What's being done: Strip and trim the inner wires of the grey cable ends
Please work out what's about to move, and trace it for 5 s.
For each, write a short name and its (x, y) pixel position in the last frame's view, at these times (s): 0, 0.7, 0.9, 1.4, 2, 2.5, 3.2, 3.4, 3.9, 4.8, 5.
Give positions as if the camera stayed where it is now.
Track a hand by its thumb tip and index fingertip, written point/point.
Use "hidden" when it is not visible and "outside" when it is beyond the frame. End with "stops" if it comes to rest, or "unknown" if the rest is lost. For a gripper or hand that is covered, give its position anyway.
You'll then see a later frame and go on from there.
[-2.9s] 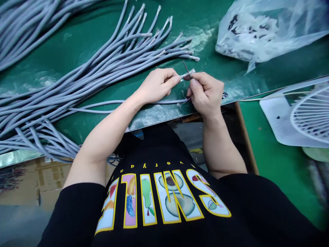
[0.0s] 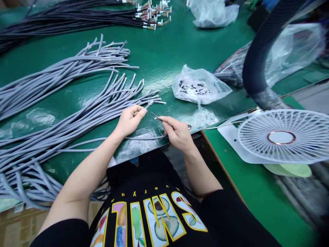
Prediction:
thin black pick tool: (156, 117) (156, 116) (156, 117) (165, 116) (166, 119) (163, 119) (155, 112) (154, 112) (152, 111) (157, 125) (164, 116)
left hand: (147, 109)/(146, 115) (150, 112)/(148, 118) (150, 113)/(150, 120) (149, 115)/(150, 118) (152, 119)/(150, 119) (153, 121)/(149, 120) (143, 104)/(144, 112) (145, 103)/(144, 113) (144, 105)/(145, 114) (143, 110)/(145, 114) (148, 114)/(149, 114)
right hand: (164, 123)/(156, 119) (161, 121)/(153, 118) (160, 120)/(153, 119) (171, 123)/(162, 121) (172, 123)/(164, 120) (164, 120)/(158, 120) (162, 118)/(154, 113) (159, 117)/(151, 112) (157, 116)/(150, 112) (164, 131)/(155, 130) (169, 119)/(162, 116)

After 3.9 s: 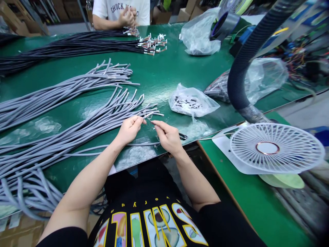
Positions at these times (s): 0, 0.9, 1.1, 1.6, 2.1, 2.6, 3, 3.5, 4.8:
thin black pick tool: (151, 122) (156, 134) (162, 126) (161, 127) (161, 128) (159, 128) (159, 126) (165, 118) (166, 129)
left hand: (145, 117)/(145, 125) (144, 121)/(145, 124) (148, 124)/(149, 124) (150, 127)/(151, 126) (151, 127)/(152, 127) (152, 128)/(153, 130) (151, 129)/(149, 128) (151, 131)/(156, 131) (152, 134)/(153, 130)
right hand: (156, 127)/(149, 122) (162, 139)/(154, 138) (166, 129)/(160, 127) (165, 129)/(160, 127) (165, 130)/(160, 129) (162, 130)/(157, 130) (161, 127)/(158, 128) (166, 118)/(164, 121) (170, 131)/(166, 132)

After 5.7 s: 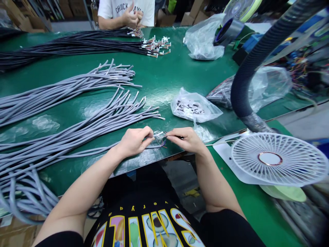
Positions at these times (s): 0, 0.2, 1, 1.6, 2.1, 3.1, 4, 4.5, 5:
thin black pick tool: (166, 135) (165, 137) (167, 129) (156, 128) (167, 127) (176, 124) (163, 118) (176, 124) (176, 124)
left hand: (152, 138)/(150, 138) (153, 138)/(151, 138) (154, 139)/(159, 137) (150, 128)/(153, 125) (154, 140)/(157, 122) (144, 120)/(141, 106) (146, 120)/(145, 118) (148, 122)/(143, 122) (152, 125)/(149, 129)
right hand: (167, 137)/(164, 138) (167, 137)/(164, 138) (168, 132)/(165, 133) (152, 132)/(148, 135) (158, 141)/(152, 134) (151, 123)/(145, 113) (162, 119)/(161, 121) (173, 136)/(174, 133) (177, 135)/(176, 135)

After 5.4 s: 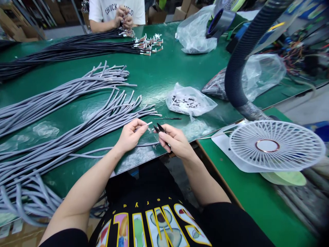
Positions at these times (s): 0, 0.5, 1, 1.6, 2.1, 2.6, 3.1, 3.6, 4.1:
grey cable: (99, 149) (100, 149) (99, 149) (112, 150) (116, 149) (112, 148) (109, 148) (118, 147) (119, 146)
black thread snips: (160, 131) (159, 130) (167, 126) (181, 148) (186, 136) (184, 136) (183, 131) (183, 130) (179, 128)
left hand: (150, 126)/(147, 128) (151, 127)/(148, 130) (151, 129)/(149, 133) (158, 141)/(155, 142) (155, 130)/(151, 130) (158, 137)/(154, 137) (155, 132)/(153, 130) (155, 131)/(153, 130) (156, 129)/(153, 126)
right hand: (158, 132)/(155, 133) (158, 132)/(155, 133) (162, 123)/(163, 119) (163, 138)/(164, 141) (154, 130)/(153, 136) (158, 129)/(158, 131) (160, 128)/(159, 131) (159, 127)/(156, 131) (156, 127)/(155, 131)

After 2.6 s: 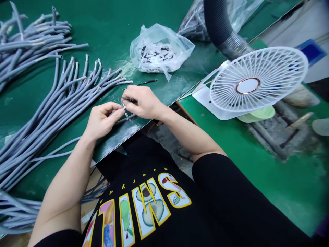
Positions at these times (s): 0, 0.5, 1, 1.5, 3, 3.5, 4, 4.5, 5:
grey cable: (68, 143) (66, 143) (76, 138) (77, 138) (60, 144) (64, 144) (63, 146) (54, 153) (63, 148)
black thread snips: (132, 101) (132, 97) (132, 98) (129, 99) (134, 87) (122, 82) (128, 102) (122, 101) (125, 97)
left hand: (126, 111)/(123, 113) (122, 106)/(122, 105) (122, 105)/(121, 105) (123, 102)/(121, 100) (116, 98)/(115, 100) (130, 119)/(127, 122) (127, 117)/(125, 121) (112, 107)/(107, 109) (122, 115)/(118, 120)
right hand: (125, 101)/(127, 105) (129, 99)/(128, 103) (128, 99)/(127, 104) (126, 100)/(126, 104) (121, 93)/(120, 89) (114, 92)/(119, 96) (124, 109)/(125, 112) (110, 106)/(113, 109) (112, 98)/(117, 102)

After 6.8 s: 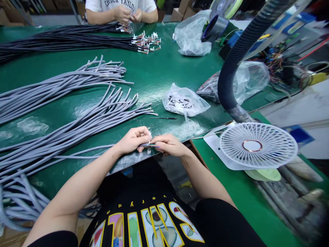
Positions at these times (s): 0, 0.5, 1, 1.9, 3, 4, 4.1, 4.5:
black thread snips: (159, 130) (162, 130) (190, 98) (161, 124) (157, 122) (155, 122) (154, 122) (159, 122)
left hand: (155, 137)/(147, 139) (152, 130)/(146, 132) (154, 136)/(149, 133) (149, 128)/(145, 129) (143, 126)/(141, 127) (145, 127)/(142, 131) (148, 130)/(141, 132) (149, 128)/(142, 140)
right hand: (154, 144)/(149, 147) (155, 133)/(152, 138) (188, 103)/(188, 102) (148, 125)/(148, 126) (146, 123)/(148, 125) (144, 124)/(146, 127) (144, 125)/(146, 128) (149, 121)/(151, 126)

